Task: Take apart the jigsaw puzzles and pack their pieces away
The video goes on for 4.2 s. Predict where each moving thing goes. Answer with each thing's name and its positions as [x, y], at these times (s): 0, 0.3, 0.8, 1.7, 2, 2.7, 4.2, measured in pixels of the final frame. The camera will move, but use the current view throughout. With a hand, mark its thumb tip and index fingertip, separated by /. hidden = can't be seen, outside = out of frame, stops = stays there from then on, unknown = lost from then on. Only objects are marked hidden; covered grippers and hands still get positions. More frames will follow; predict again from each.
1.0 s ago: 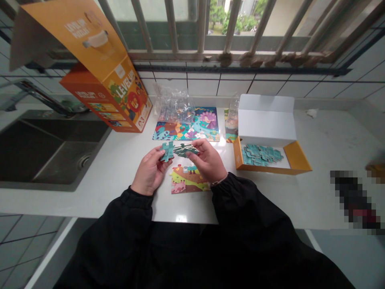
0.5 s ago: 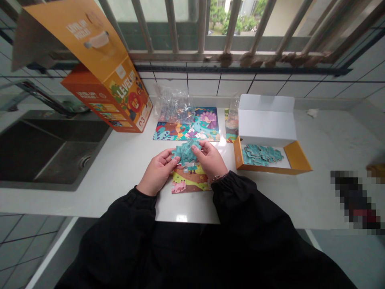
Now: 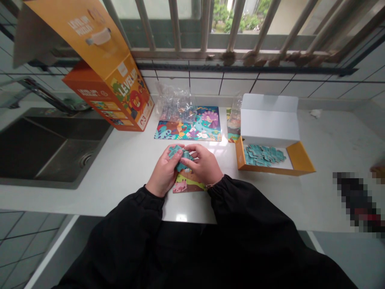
stack of teal-backed puzzle pieces: [182, 157] [185, 158] [266, 145] [274, 154] stops
farm jigsaw puzzle with pink pigs: [189, 183] [189, 183] [189, 183] [204, 176] [201, 172] stops
left hand: [183, 151]/[183, 148] [177, 149]/[181, 147] [178, 151]/[177, 153] [208, 190]/[206, 178] [203, 181]/[198, 159] [197, 163]/[184, 150] [199, 171]/[197, 158]
right hand: [180, 159]/[183, 151] [181, 158]/[185, 151] [269, 142]/[279, 142] [212, 147]/[210, 150] [202, 158]/[206, 144] [208, 150]/[212, 147] [212, 147]/[215, 146]

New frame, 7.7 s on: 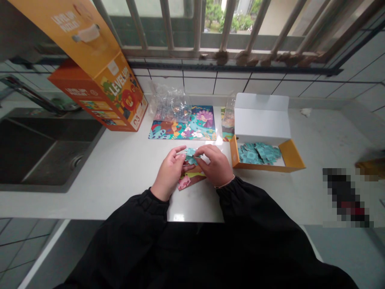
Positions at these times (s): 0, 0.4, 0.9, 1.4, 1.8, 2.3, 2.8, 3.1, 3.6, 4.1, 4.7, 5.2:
farm jigsaw puzzle with pink pigs: [192, 176] [192, 176] [189, 174] [191, 172] [192, 173] [192, 173] [194, 171] [191, 169] [184, 162] [186, 159] hidden hidden
handful of teal-backed farm puzzle pieces: [191, 156] [193, 156] [202, 151] [204, 148] [204, 149] [194, 158] [201, 151] [200, 150] [198, 154] [194, 156] [200, 151] [197, 157]
left hand: [188, 154]/[186, 148] [193, 158]/[190, 150] [187, 180]/[176, 164] [185, 167]/[179, 164] [183, 157]/[185, 155] [182, 167]/[190, 166] [201, 182]/[194, 159] [197, 172]/[188, 159] [185, 162]/[189, 162] [184, 163]/[189, 167] [194, 168]/[191, 156] [196, 167]/[194, 166]
right hand: [196, 158]/[194, 158] [193, 156]/[194, 151] [202, 147]/[203, 148] [207, 143]/[207, 146] [207, 144]/[205, 147] [199, 152]/[198, 154] [206, 144]/[207, 144] [205, 145]/[206, 145] [203, 148]/[201, 148] [201, 150]/[200, 152] [206, 144]/[206, 145] [204, 147]/[202, 149]

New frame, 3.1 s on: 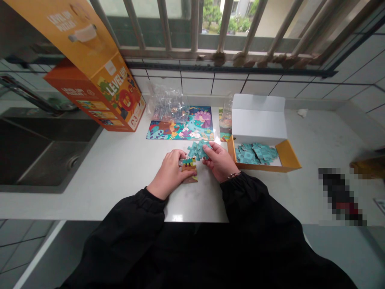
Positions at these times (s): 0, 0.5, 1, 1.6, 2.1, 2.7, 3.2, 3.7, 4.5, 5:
farm jigsaw puzzle with pink pigs: [188, 169] [180, 162] [183, 159] hidden hidden hidden hidden hidden hidden hidden
handful of teal-backed farm puzzle pieces: [198, 150] [196, 154] [191, 157] [198, 151] [195, 157] [195, 155] [197, 154] [196, 158] [198, 158] [306, 126]
left hand: [195, 172]/[186, 160] [183, 162]/[186, 162] [181, 163]/[186, 167] [191, 168]/[189, 156] [194, 167]/[192, 166] [188, 159]/[190, 155] [190, 166]/[188, 152] [172, 173]/[169, 172] [184, 160]/[180, 166] [188, 164]/[183, 169]
right hand: [202, 145]/[203, 145] [200, 148]/[199, 148] [198, 150]/[198, 152] [203, 145]/[203, 146] [201, 147]/[199, 150] [203, 145]/[205, 145] [197, 148]/[196, 153] [195, 151]/[195, 158] [198, 153]/[202, 152] [267, 141]/[268, 141]

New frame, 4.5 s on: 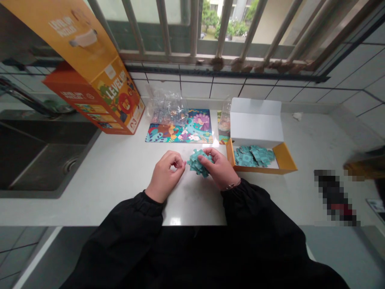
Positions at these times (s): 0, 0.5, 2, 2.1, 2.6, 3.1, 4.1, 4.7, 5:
handful of teal-backed farm puzzle pieces: [199, 162] [304, 132] stops
small orange box with white lid: [259, 153] [258, 152] hidden [310, 127] [311, 130] stops
clear plastic bag: [224, 119] [224, 119] [224, 119] [224, 119] [234, 116] [194, 126] [190, 126] stops
yellow safari jigsaw puzzle: [223, 136] [223, 136] [223, 136] [223, 136] [223, 136] [223, 136] [244, 136] stops
left hand: [185, 164]/[181, 170] [189, 168]/[184, 173] [189, 172]/[186, 176] [189, 172]/[186, 176] [189, 173]/[187, 176] [192, 171]/[192, 171] [207, 168]/[209, 157] [215, 167]/[215, 152] [221, 164]/[220, 149]
right hand: [199, 157]/[202, 156] [267, 145]/[267, 144] unknown

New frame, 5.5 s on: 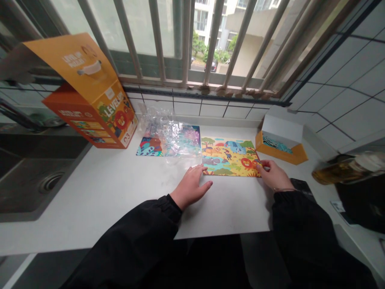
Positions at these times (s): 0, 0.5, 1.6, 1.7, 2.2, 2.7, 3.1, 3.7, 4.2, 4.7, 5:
yellow safari jigsaw puzzle: [230, 157] [234, 180] [229, 193] [230, 192] [236, 195] [233, 214] [204, 197] [186, 193] stops
green-backed safari puzzle pieces: hidden hidden hidden hidden hidden hidden [232, 213] [222, 199] [225, 195] [215, 191] [207, 182]
left hand: [210, 183]/[209, 169] [204, 221]/[208, 201] [190, 175]/[190, 162] [192, 173]/[191, 160] [207, 199]/[207, 178] [192, 245]/[206, 214] [170, 223]/[182, 208] [167, 223]/[174, 202] [182, 212]/[176, 207] [208, 193]/[201, 197] [203, 183]/[199, 187]
right hand: [257, 166]/[260, 164] [266, 192]/[269, 188] [242, 227]/[241, 206] [244, 228]/[242, 207] [253, 230]/[246, 214] [268, 240]/[255, 228] [233, 213]/[223, 207] [223, 200]/[222, 193] [222, 196]/[225, 193] [226, 188]/[227, 183] [227, 192]/[228, 179]

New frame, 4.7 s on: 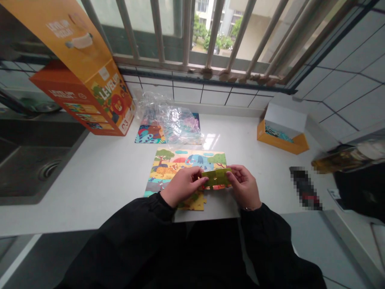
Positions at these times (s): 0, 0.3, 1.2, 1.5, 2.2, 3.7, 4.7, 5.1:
green-backed safari puzzle pieces: [216, 177] [208, 169] [195, 160] [191, 161] [208, 159] [188, 170] [189, 167] [187, 165]
left hand: [209, 179]/[202, 183] [204, 170]/[199, 174] [191, 160]/[188, 158] [192, 161]/[192, 160] [192, 166]/[196, 167] [192, 156]/[196, 160] [188, 157]/[192, 157] [186, 156]/[191, 154]
right hand: [227, 174]/[228, 170] [227, 178]/[229, 166] [200, 164]/[202, 157] [209, 156]/[210, 152] [211, 158]/[209, 156] [193, 177]/[191, 178] [220, 153]/[221, 147] [218, 154]/[215, 156]

